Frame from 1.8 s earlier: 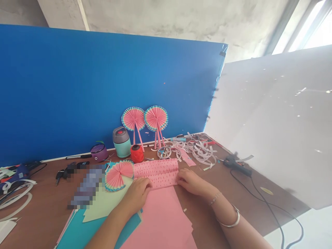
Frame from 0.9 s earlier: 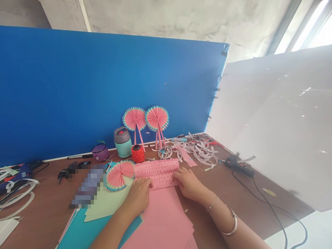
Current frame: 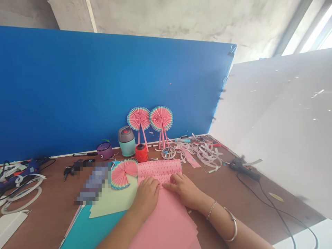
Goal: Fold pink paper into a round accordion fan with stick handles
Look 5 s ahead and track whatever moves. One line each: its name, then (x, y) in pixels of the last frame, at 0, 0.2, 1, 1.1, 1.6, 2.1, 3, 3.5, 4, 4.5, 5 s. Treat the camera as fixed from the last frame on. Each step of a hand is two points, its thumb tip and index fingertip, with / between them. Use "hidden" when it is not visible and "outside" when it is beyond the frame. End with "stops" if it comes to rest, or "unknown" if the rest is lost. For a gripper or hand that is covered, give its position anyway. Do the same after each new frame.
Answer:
left hand: (156, 186)/(160, 189) (157, 187)/(160, 191) (155, 187)/(157, 191) (155, 186)/(157, 190) (156, 192)/(166, 191) (155, 194)/(164, 191) (146, 186)/(150, 184) (145, 186)/(144, 192) (140, 186)/(143, 191) (147, 190)/(153, 193) (149, 190)/(154, 192)
right hand: (176, 190)/(164, 186) (173, 188)/(167, 188) (173, 185)/(174, 189) (173, 186)/(174, 188) (178, 185)/(184, 180) (176, 180)/(174, 183) (172, 190)/(165, 193) (172, 190)/(166, 194) (170, 188)/(164, 190) (170, 184)/(170, 188) (170, 185)/(169, 188)

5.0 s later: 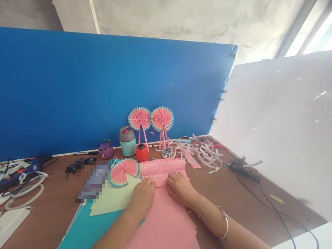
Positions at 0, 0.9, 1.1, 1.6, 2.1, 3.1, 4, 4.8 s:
right hand: (170, 185)/(169, 188) (173, 180)/(174, 182) (173, 180)/(176, 181) (176, 177)/(178, 179) (197, 170)/(192, 168) (175, 185)/(174, 189) (173, 183)/(173, 187) (171, 185)/(170, 189)

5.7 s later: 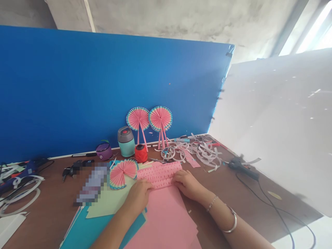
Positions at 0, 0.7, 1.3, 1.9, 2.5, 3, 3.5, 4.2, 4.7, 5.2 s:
pink paper with dark dash pattern: (159, 174) (159, 175) (160, 175) (161, 176) (162, 180) (139, 157) (130, 157) (120, 157) (128, 157) (130, 156)
black-handled scissors: hidden hidden (167, 163) (167, 163) (167, 163) (166, 163) (164, 164) (171, 178) (162, 182) (161, 181)
left hand: (148, 189)/(154, 194) (150, 189)/(159, 186) (148, 198)/(152, 200) (143, 198)/(146, 201) (141, 192)/(146, 192) (149, 173)/(150, 178) (140, 168)/(143, 174) (133, 167)/(135, 171) (138, 168)/(139, 172) (140, 169)/(142, 171)
right hand: (177, 182)/(174, 186) (179, 180)/(174, 180) (184, 191)/(173, 183) (197, 189)/(184, 179) (181, 184)/(179, 179) (155, 176)/(155, 175) (170, 167)/(166, 165) (178, 192)/(169, 185) (164, 192)/(163, 190) (164, 191)/(161, 189)

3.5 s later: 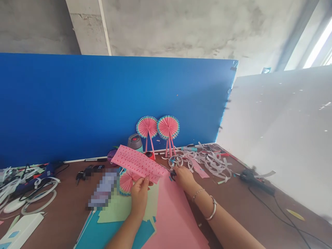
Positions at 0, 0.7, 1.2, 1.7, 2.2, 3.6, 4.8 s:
pink paper with dark dash pattern: (139, 165) (130, 164) (138, 164) (140, 164) (139, 164) (140, 165) (146, 166)
black-handled scissors: (172, 173) (179, 188) (170, 191) (170, 190) (169, 190) stops
left hand: (149, 176)/(151, 183) (143, 174)/(144, 178) (147, 176)/(148, 180) (149, 176)/(150, 179) (149, 176)/(150, 180) (149, 176)/(150, 180) (151, 177)/(153, 181)
right hand: (178, 177)/(173, 175) (187, 203)/(177, 195) (173, 202)/(171, 200) (173, 201)/(170, 200) (172, 200)/(170, 199) (171, 201)/(167, 198) (169, 202)/(167, 198)

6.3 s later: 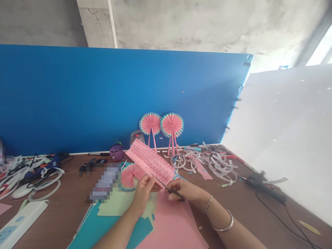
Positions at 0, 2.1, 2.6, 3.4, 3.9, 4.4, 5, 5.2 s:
pink paper with dark dash pattern: (150, 163) (156, 167) (156, 169) (157, 168) (156, 172) (158, 171) stops
black-handled scissors: (167, 188) (171, 191) (172, 194) (173, 195) stops
left hand: (157, 177)/(158, 182) (154, 176)/(154, 182) (155, 176)/(154, 182) (155, 177)/(155, 183) (149, 172)/(149, 181) (151, 173)/(150, 181) (152, 174)/(153, 183) (148, 173)/(150, 181)
right hand: (169, 201)/(166, 196) (168, 201)/(166, 193) (168, 203)/(166, 194) (166, 200)/(162, 189) (166, 199)/(164, 195) (162, 195)/(160, 191) unknown

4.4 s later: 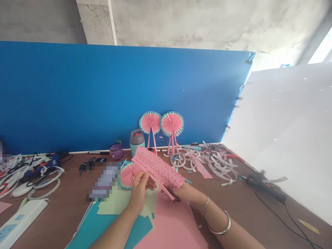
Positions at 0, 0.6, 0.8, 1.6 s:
left hand: (150, 172)/(150, 180) (152, 173)/(153, 182) (148, 172)/(149, 180) (144, 171)/(144, 172)

